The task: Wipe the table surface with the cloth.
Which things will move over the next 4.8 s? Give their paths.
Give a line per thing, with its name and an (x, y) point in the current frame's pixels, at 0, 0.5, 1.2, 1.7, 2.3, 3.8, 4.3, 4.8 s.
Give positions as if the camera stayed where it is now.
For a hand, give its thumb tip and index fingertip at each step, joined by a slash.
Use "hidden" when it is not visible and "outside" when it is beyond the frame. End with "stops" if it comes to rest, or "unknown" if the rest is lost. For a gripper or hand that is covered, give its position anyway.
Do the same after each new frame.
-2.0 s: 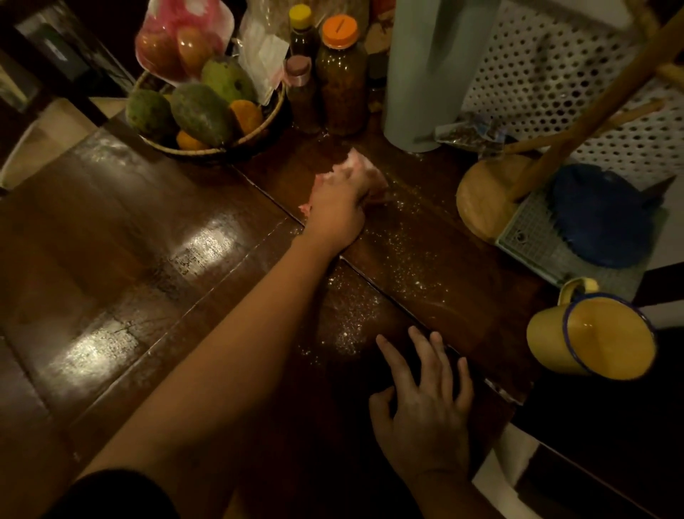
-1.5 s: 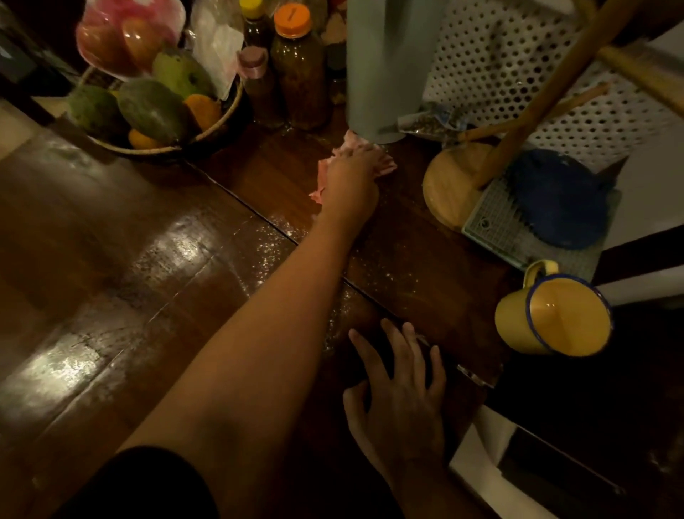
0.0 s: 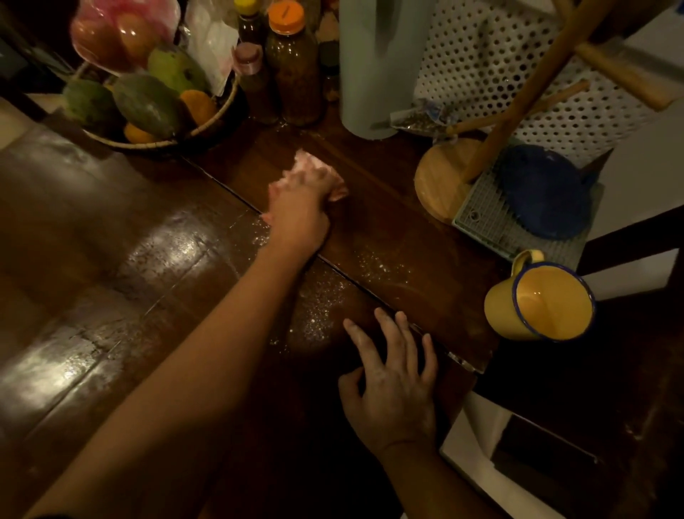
pink cloth: (311, 178) (381, 211) (228, 196) (188, 240) (163, 262) (273, 225) (284, 231) (238, 334)
left hand: (310, 210)/(337, 171) (366, 217)/(394, 212) (227, 230)/(250, 192) (183, 274)/(204, 240) (171, 308)/(186, 256) (267, 259)/(302, 212) (280, 264)/(317, 240) (244, 366)/(266, 356)

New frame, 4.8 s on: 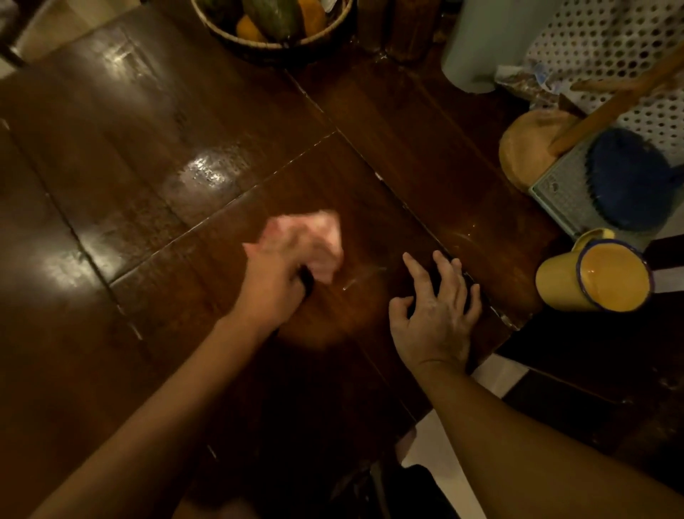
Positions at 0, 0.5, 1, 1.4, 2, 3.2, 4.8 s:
pink cloth: (310, 240) (367, 231) (426, 194) (458, 237) (506, 309) (192, 317) outside
left hand: (309, 269)/(331, 264) (362, 261)/(399, 227) (411, 220)/(449, 189) (419, 239)/(464, 251) (475, 308)/(511, 321) (183, 354)/(218, 331) outside
right hand: (408, 299)/(413, 258) (406, 298)/(429, 263) (415, 345)/(434, 306) (417, 345)/(433, 306) (414, 348)/(425, 321) (407, 350)/(412, 304) outside

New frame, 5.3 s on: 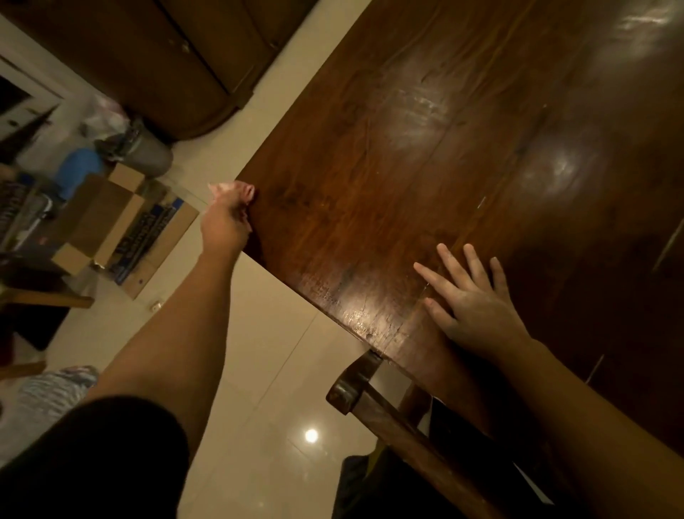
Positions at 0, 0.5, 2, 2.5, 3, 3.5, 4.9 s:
pink cloth: (233, 195) (275, 213) (647, 467) outside outside (600, 437) outside
left hand: (267, 210)/(238, 193) (268, 244)/(295, 213) (600, 466)/(647, 513) outside outside (570, 428)/(611, 460) outside
right hand: (429, 299)/(421, 259) (446, 310)/(433, 277) outside outside outside outside outside

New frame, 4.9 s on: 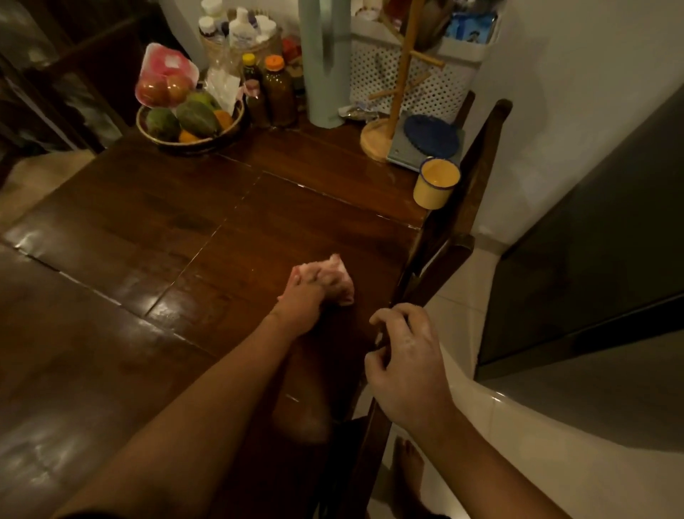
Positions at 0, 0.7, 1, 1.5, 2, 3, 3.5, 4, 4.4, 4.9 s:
pink cloth: (324, 279) (389, 224) (401, 220) (365, 206) (376, 172) (354, 195) (347, 243) (296, 321) (178, 353) outside
left hand: (306, 305)/(348, 275) (375, 236)/(400, 212) (399, 239)/(410, 218) (358, 226)/(385, 203) (381, 182)/(392, 170) (353, 216)/(372, 190) (330, 261)/(364, 250) (282, 352)/(322, 340) (199, 389)/(213, 346) outside
right hand: (372, 353)/(367, 318) (374, 351)/(367, 328) (375, 352)/(367, 323) (426, 231)/(418, 236) (429, 232)/(420, 227) (428, 229)/(414, 220) (424, 223)/(422, 218) (426, 218)/(417, 219) (313, 308)/(306, 289) (274, 437)/(265, 414)

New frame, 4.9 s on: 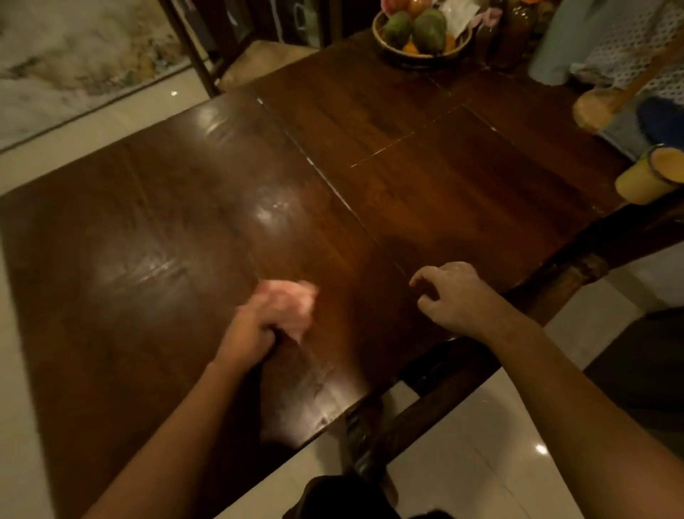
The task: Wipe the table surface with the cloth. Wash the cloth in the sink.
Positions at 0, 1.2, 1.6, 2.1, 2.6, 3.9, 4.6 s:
pink cloth: (285, 305) (195, 223) (248, 227) (255, 273) (159, 368) (152, 294) outside
left hand: (281, 326)/(310, 320) (197, 242)/(212, 213) (246, 239)/(266, 245) (240, 289)/(273, 288) (149, 391)/(186, 384) (141, 319)/(176, 303) outside
right hand: (416, 296)/(411, 279) (250, 357)/(276, 325) (259, 353)/(276, 320) (267, 353)/(282, 319) (266, 352)/(283, 320) (201, 354)/(216, 324) outside

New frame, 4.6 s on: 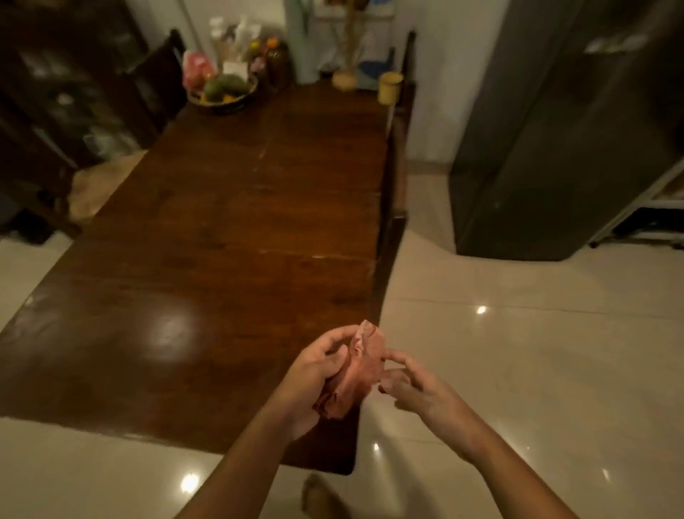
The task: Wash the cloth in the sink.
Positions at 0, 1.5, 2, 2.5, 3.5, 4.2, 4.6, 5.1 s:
pink cloth: (354, 369) outside outside outside outside outside outside outside
left hand: (349, 348)/(361, 332) outside outside outside outside outside outside outside
right hand: (378, 383)/(376, 355) outside outside outside outside outside outside outside

